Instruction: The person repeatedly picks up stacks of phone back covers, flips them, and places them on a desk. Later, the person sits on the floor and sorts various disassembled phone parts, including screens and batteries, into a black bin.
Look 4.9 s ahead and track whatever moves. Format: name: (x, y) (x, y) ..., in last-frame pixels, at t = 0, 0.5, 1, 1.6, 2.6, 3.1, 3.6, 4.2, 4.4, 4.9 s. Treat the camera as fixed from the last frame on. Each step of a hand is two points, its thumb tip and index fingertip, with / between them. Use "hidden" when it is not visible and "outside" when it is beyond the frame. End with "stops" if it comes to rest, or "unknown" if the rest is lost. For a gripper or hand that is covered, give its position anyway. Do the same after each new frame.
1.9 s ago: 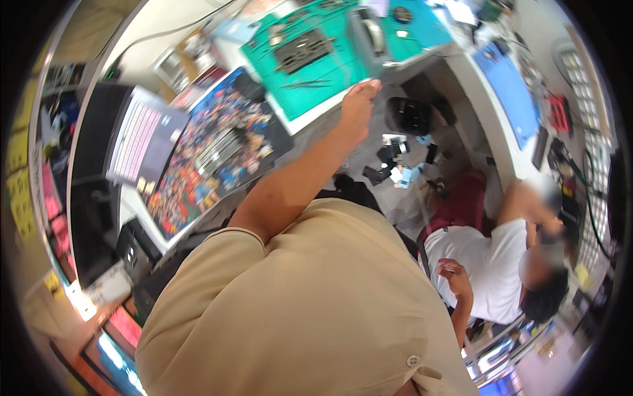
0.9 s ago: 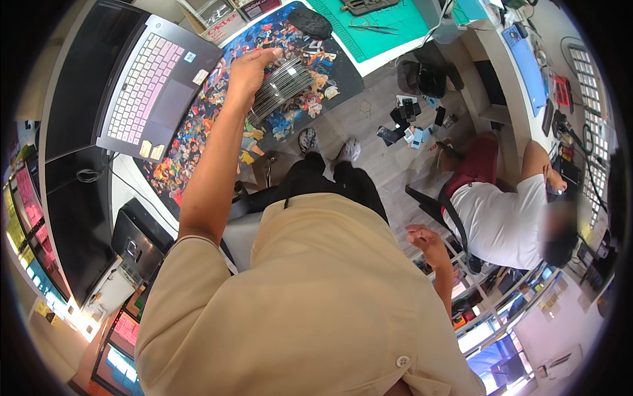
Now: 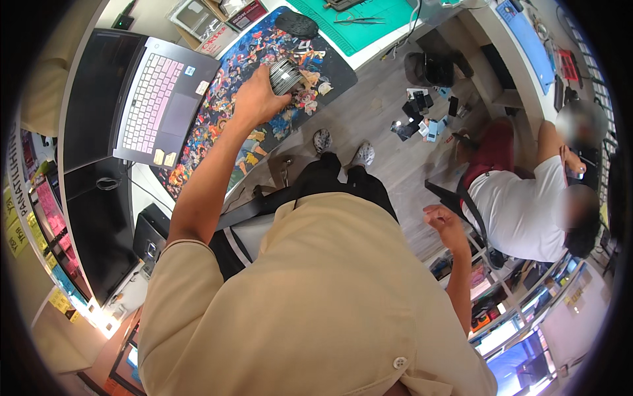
stack of phone screens: (284, 78) (296, 105) (389, 200) (417, 182) (452, 83) hidden (566, 47) (510, 110) (501, 154) (462, 171)
strip of clear tape: hidden (388, 155) (387, 104) (446, 119) hidden hidden hidden hidden hidden hidden
left hand: (288, 96)/(267, 67) (301, 106)/(303, 84) (379, 231)/(407, 168) (410, 206)/(427, 149) (462, 110)/(481, 62) unknown
right hand: (426, 219)/(427, 219) (426, 188)/(431, 195) (397, 58)/(396, 58) (488, 10)/(486, 4) (485, 263)/(464, 277) (517, 158)/(560, 108) (521, 139)/(509, 125) (516, 164)/(503, 165) (506, 154)/(491, 154) (489, 158)/(491, 129)

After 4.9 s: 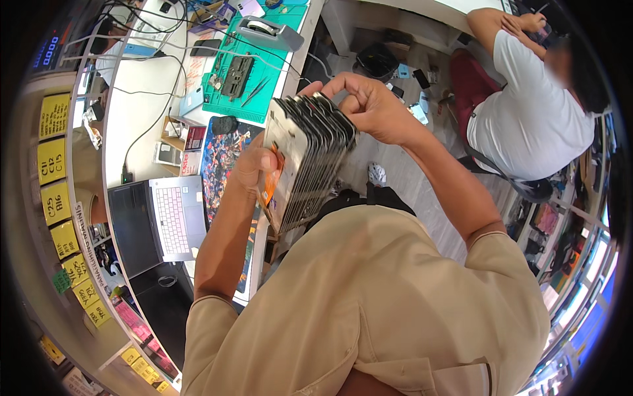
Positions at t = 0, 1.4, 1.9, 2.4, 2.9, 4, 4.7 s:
stack of phone screens: (305, 158) (235, 183) (235, 181) (224, 187) stops
strip of clear tape: hidden hidden hidden hidden (278, 28) (385, 72) hidden
left hand: (264, 159)/(301, 124) (235, 180)/(230, 164) (229, 178)/(220, 168) (279, 161)/(274, 153) (296, 71)/(299, 70) (312, 46)/(309, 51) (210, 187)/(214, 188)
right hand: (333, 124)/(319, 102) (243, 154)/(243, 150) (284, 117)/(289, 114) (275, 29)/(286, 33) (284, 25)/(291, 28) (489, 131)/(491, 128) (381, 157)/(387, 155)

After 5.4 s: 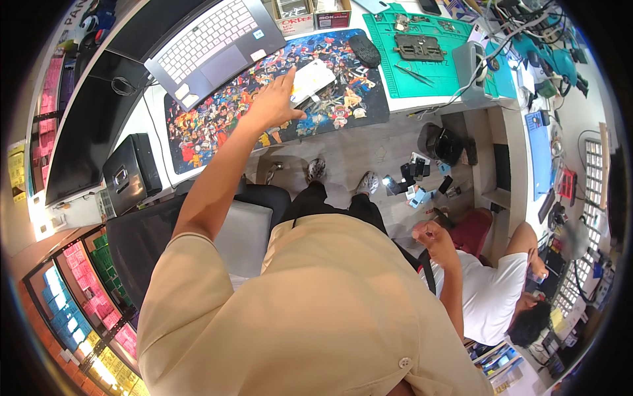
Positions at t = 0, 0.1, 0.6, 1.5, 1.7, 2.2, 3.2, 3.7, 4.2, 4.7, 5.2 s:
stack of phone screens: (309, 83) (310, 82) (329, 89) (446, 235) (453, 222) (508, 65) (495, 31) (462, 120) (424, 121) (433, 138) (379, 117)
strip of clear tape: hidden hidden (413, 211) (396, 232) (416, 215) (472, 162) (487, 103) (430, 126) (411, 137) hidden hidden
left hand: (301, 115)/(293, 69) (301, 113)/(286, 73) (317, 114)/(304, 97) (354, 244)/(381, 177) (366, 219)/(394, 160) (428, 59)/(452, 5) (427, 53)/outside (426, 152)/(414, 107) (366, 154)/(380, 122) (360, 136)/(453, 178) (358, 166)/(340, 104)
right hand: (414, 235)/(416, 233) (415, 232)/(417, 231) (421, 226)/(424, 230) (532, 41)/(536, 37) unknown

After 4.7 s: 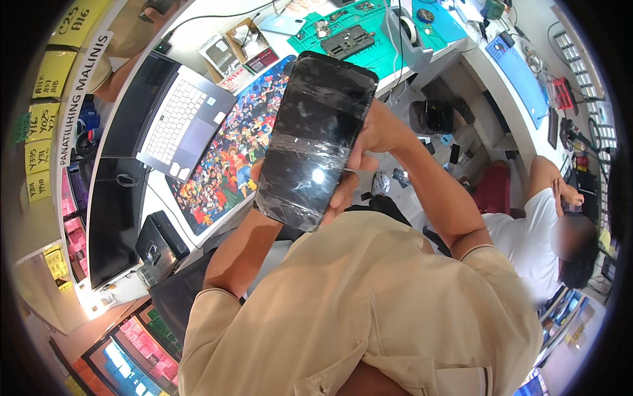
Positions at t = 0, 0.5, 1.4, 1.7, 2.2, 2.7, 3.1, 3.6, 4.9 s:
stack of phone screens: (315, 139) (309, 133) (275, 161) (260, 159) (236, 147) (241, 137) (237, 145) (237, 145) hidden
left hand: (245, 173)/(370, 159) (311, 182)/(282, 136) (281, 184)/(266, 152) (268, 181)/(252, 153) (243, 165)/(225, 141) (255, 147)/(231, 115) (364, 208)/(363, 195) (381, 244)/(377, 248) (422, 122)/(423, 119)
right hand: (334, 162)/(314, 119) (330, 137)/(322, 123) (283, 145)/(283, 141) (259, 162)/(263, 138) (239, 156)/(253, 119) (389, 193)/(388, 194) (447, 190)/(437, 207) (446, 152)/(441, 160) (450, 122)/(448, 119)

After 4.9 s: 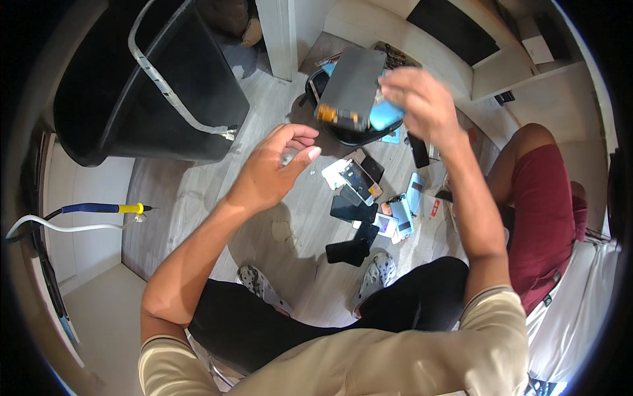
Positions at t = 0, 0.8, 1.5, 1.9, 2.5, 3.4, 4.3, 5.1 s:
dark gray phone screen: (350, 89) (351, 173) (354, 135) (289, 149) (250, 128) (260, 131) (257, 129) (247, 111)
blue-backed phone screen: (384, 111) (320, 138) (330, 168) (336, 190) (264, 185) (269, 185) (270, 187) (284, 187)
silver-backed phone screen: hidden hidden hidden hidden hidden hidden (330, 86) (327, 144)
left hand: (313, 148)/(313, 134) (303, 107)/(307, 121) (274, 108)/(304, 142) (258, 111)/(289, 111) (258, 133)/(284, 122) (268, 132)/(287, 138) (266, 129)/(288, 137) (283, 127)/(289, 109)
right hand: (397, 97)/(390, 91) (370, 172)/(385, 166) (379, 130)/(375, 106) (363, 201)/(355, 201) (336, 207)/(305, 193) (341, 116)/(321, 81) (337, 95)/(334, 74) (369, 119)/(353, 109)

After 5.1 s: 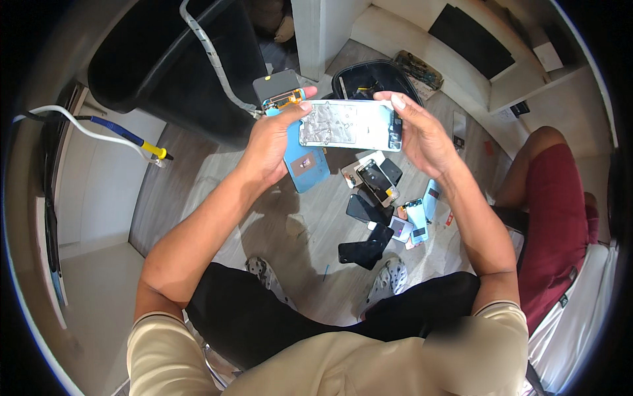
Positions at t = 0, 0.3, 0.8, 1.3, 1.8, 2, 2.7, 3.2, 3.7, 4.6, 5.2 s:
blue-backed phone screen: (305, 163) (308, 149) (310, 193) (299, 193) (301, 183) (297, 185) (306, 185) (300, 186) (298, 184) (312, 184) (282, 192)
silver-backed phone screen: (350, 125) (344, 109) (291, 144) (293, 140) (287, 133) (284, 135) (295, 134) (289, 137) (287, 136) (303, 135) (274, 140)
black phone screen with yellow label: hidden hidden (379, 97) (401, 70) (406, 82) hidden hidden hidden hidden hidden hidden
gray metal phone frame: hidden hidden hidden hidden hidden (370, 113) (404, 78) (374, 92) stops
thin gray display panel: hidden hidden hidden hidden hidden hidden hidden hidden (400, 102) (362, 112) (325, 219)
left hand: (310, 103)/(317, 92) (290, 77)/(327, 98) (297, 120)/(313, 114) (300, 122)/(323, 121) (292, 108)/(313, 111) (290, 112)/(311, 114) (299, 108)/(321, 116) (293, 111)/(314, 119) (290, 110)/(311, 120) (304, 98)/(326, 111) (283, 119)/(295, 124)
right hand: (390, 102)/(375, 96) (373, 119)/(362, 108) (378, 96)/(384, 92) (427, 87)/(424, 79) (412, 94)/(410, 74) (372, 127)/(363, 107) (421, 69)/(418, 71) (376, 131)/(384, 124) (404, 88)/(405, 87) (426, 122)/(416, 116) (349, 215)/(334, 216)

